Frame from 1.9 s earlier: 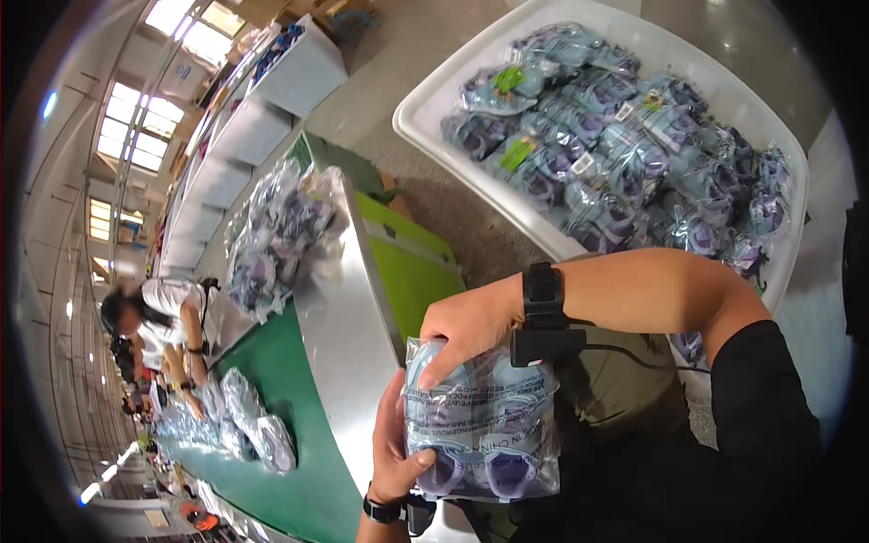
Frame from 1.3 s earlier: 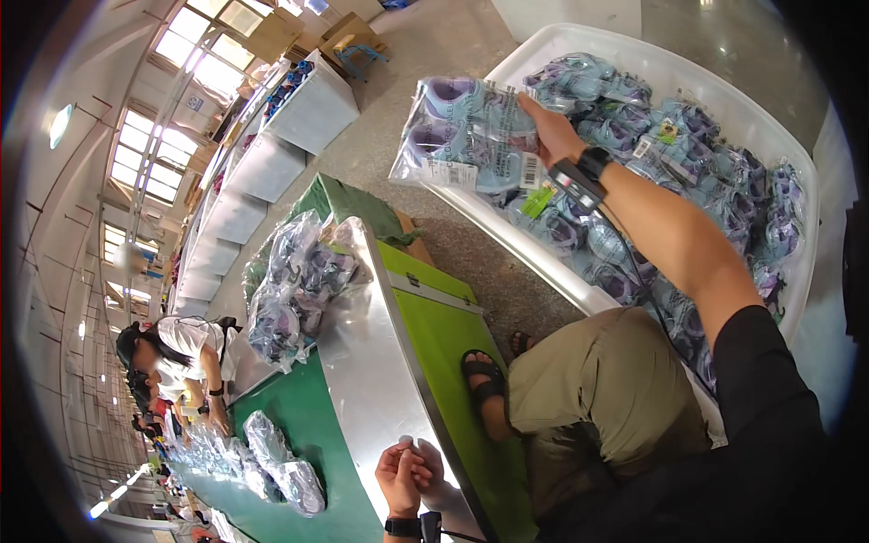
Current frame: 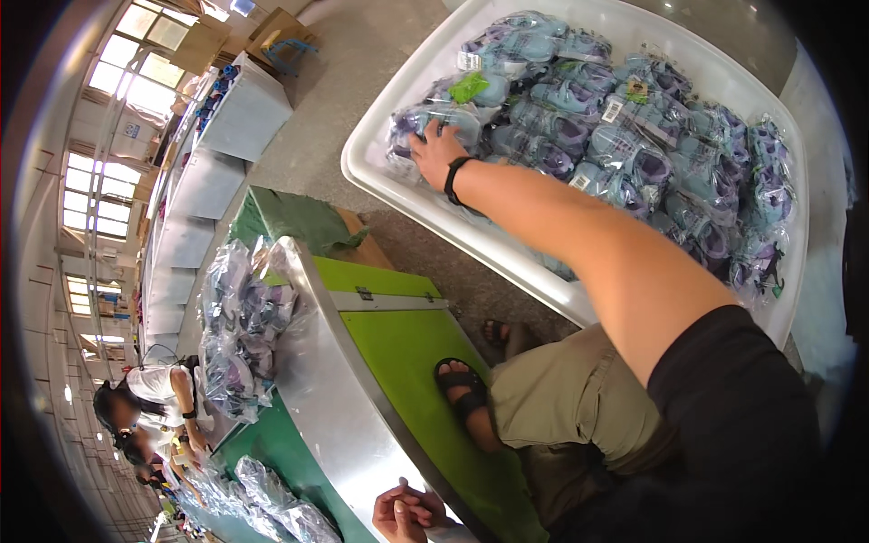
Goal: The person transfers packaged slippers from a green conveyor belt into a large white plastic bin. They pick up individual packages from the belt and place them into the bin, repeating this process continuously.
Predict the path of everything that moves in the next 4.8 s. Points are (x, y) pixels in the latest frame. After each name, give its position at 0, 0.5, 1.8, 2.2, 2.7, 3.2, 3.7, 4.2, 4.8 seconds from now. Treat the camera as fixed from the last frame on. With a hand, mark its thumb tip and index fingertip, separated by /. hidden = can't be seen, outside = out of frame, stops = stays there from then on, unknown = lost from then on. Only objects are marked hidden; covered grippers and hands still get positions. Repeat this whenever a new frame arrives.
bagged pair of blue-purple slippers: (432, 136) (451, 120) (433, 141) stops
bagged pair of blue-purple slippers: (312, 523) (312, 523) (332, 505) (387, 517) (403, 507) (486, 535) (488, 366) (593, 31) (599, 49)
left hand: (400, 499)/(403, 490) (413, 470)/(411, 459) (339, 521)/(337, 522) outside (379, 541)/(386, 522) outside/(402, 519) (402, 514)/(398, 492) (404, 509)/(398, 494) (412, 505)/(412, 489)
right hand: (429, 166)/(420, 147) (425, 154)/(424, 143) outside (399, 478)/(414, 479) (394, 473)/(404, 465) (413, 533)/(441, 509) (513, 261)/(498, 275) (652, 27)/(655, 48) (559, 236)/(534, 242)

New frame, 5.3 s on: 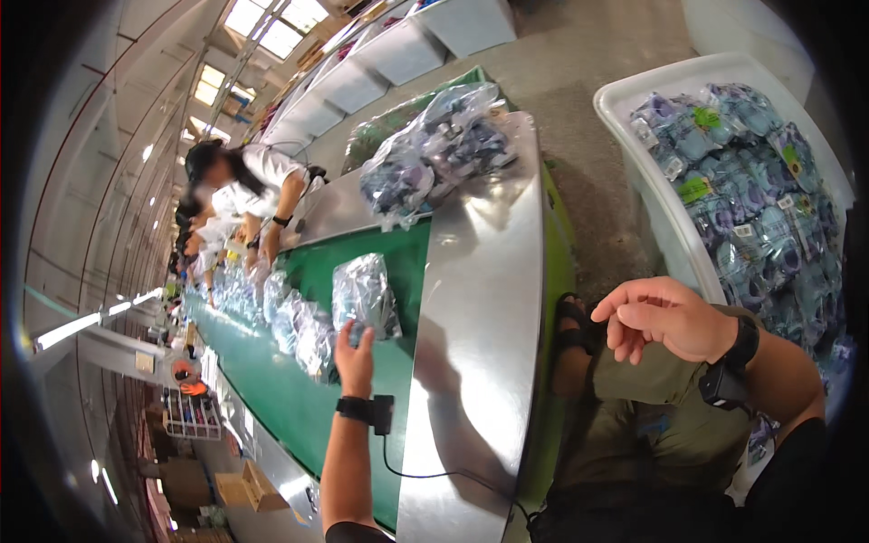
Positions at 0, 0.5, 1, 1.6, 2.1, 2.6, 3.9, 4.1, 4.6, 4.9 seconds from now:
bagged pair of blue-purple slippers: (364, 299) hidden hidden (418, 353) (496, 408) (532, 440) hidden hidden hidden hidden
bagged pair of blue-purple slippers: (316, 346) (316, 346) (316, 346) (316, 346) (316, 346) (316, 346) (344, 344) (347, 350) (372, 364) (372, 367)
left hand: (368, 332)/(353, 322) (361, 304)/(346, 300) (403, 366)/(380, 354) (386, 380)/(399, 374) (450, 420)/(463, 382) (526, 454)/(512, 380) (364, 380)/(348, 372) (334, 367)/(314, 361) (338, 356)/(341, 365) (351, 375)/(363, 373)
right hand: (620, 311)/(598, 322) (572, 330)/(566, 339) (557, 362)/(552, 369) (593, 353)/(579, 348) (603, 311)/(585, 320) (568, 383)/(570, 388) (675, 295)/(646, 302) (617, 350)/(607, 339) (615, 384)/(612, 358) (616, 391)/(608, 363)

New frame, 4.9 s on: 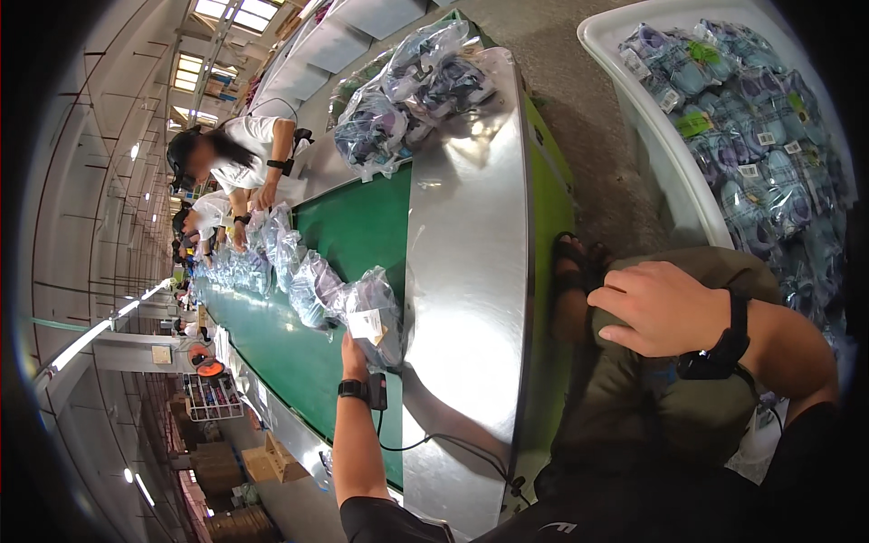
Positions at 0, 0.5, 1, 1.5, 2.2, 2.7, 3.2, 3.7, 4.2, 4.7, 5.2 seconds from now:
bagged pair of blue-purple slippers: (371, 318) (359, 314) (428, 372) (479, 370) (566, 423) (693, 261) (746, 125) stops
bagged pair of blue-purple slippers: (316, 289) (316, 289) (316, 289) (316, 289) (316, 289) (316, 289) (316, 289) (343, 288) (355, 294) (357, 311) (418, 314)
left hand: (349, 327)/(361, 324) (351, 350)/(338, 346) (388, 397)/(377, 376) (439, 386)/(423, 351) (495, 420)/(504, 357) (477, 376)/(480, 334) (438, 379)/(439, 355) (348, 307)/(325, 302) (337, 325)/(352, 321) (382, 346)/(373, 338) (388, 340)/(376, 329)
right hand: (612, 337)/(603, 306) (614, 348)/(606, 318) (620, 359)/(621, 333) (618, 356)/(615, 329) (568, 318)/(577, 346) (735, 153)/(720, 181) (750, 153)/(743, 161) (629, 314)/(612, 273) (611, 323)/(601, 275) (612, 344)/(599, 294) (609, 342)/(596, 297)

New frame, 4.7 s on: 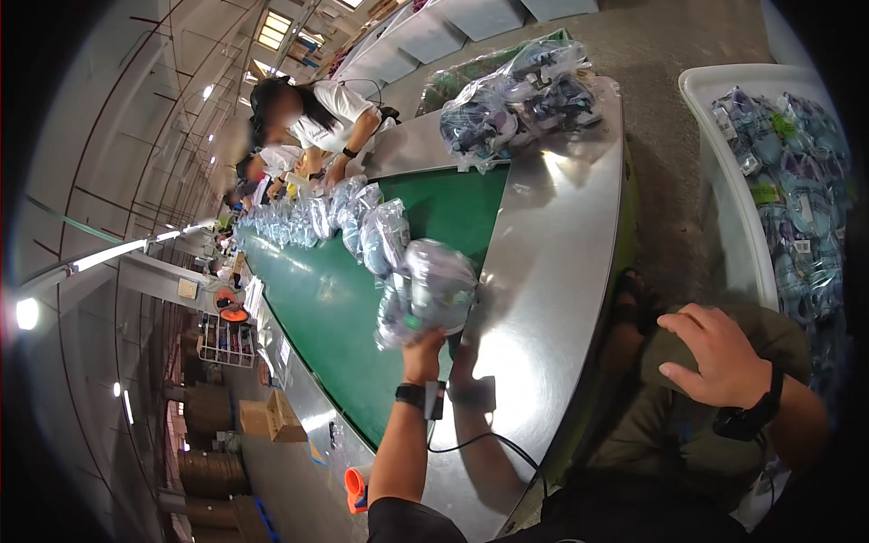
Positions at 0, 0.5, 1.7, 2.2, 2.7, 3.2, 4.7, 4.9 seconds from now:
bagged pair of blue-purple slippers: (426, 293) (491, 309) (647, 378) (680, 388) (819, 175) (784, 202) stops
bagged pair of blue-purple slippers: (384, 238) (384, 238) (384, 238) (384, 238) (384, 238) (384, 238) (489, 317) (495, 323)
left hand: (437, 334)/(431, 324) (455, 327)/(441, 316) (596, 337)/(610, 291) (645, 340)/(660, 296) (514, 311)/(529, 309) (516, 318)/(527, 314) (439, 341)/(439, 324) (429, 328)/(439, 313)
right hand: (669, 372)/(668, 324) (666, 371)/(665, 326) (692, 292)/(676, 309) (710, 285)/(689, 292) (842, 204)/(826, 193) (785, 234)/(779, 241) (718, 303)/(700, 286) (717, 305)/(698, 292)

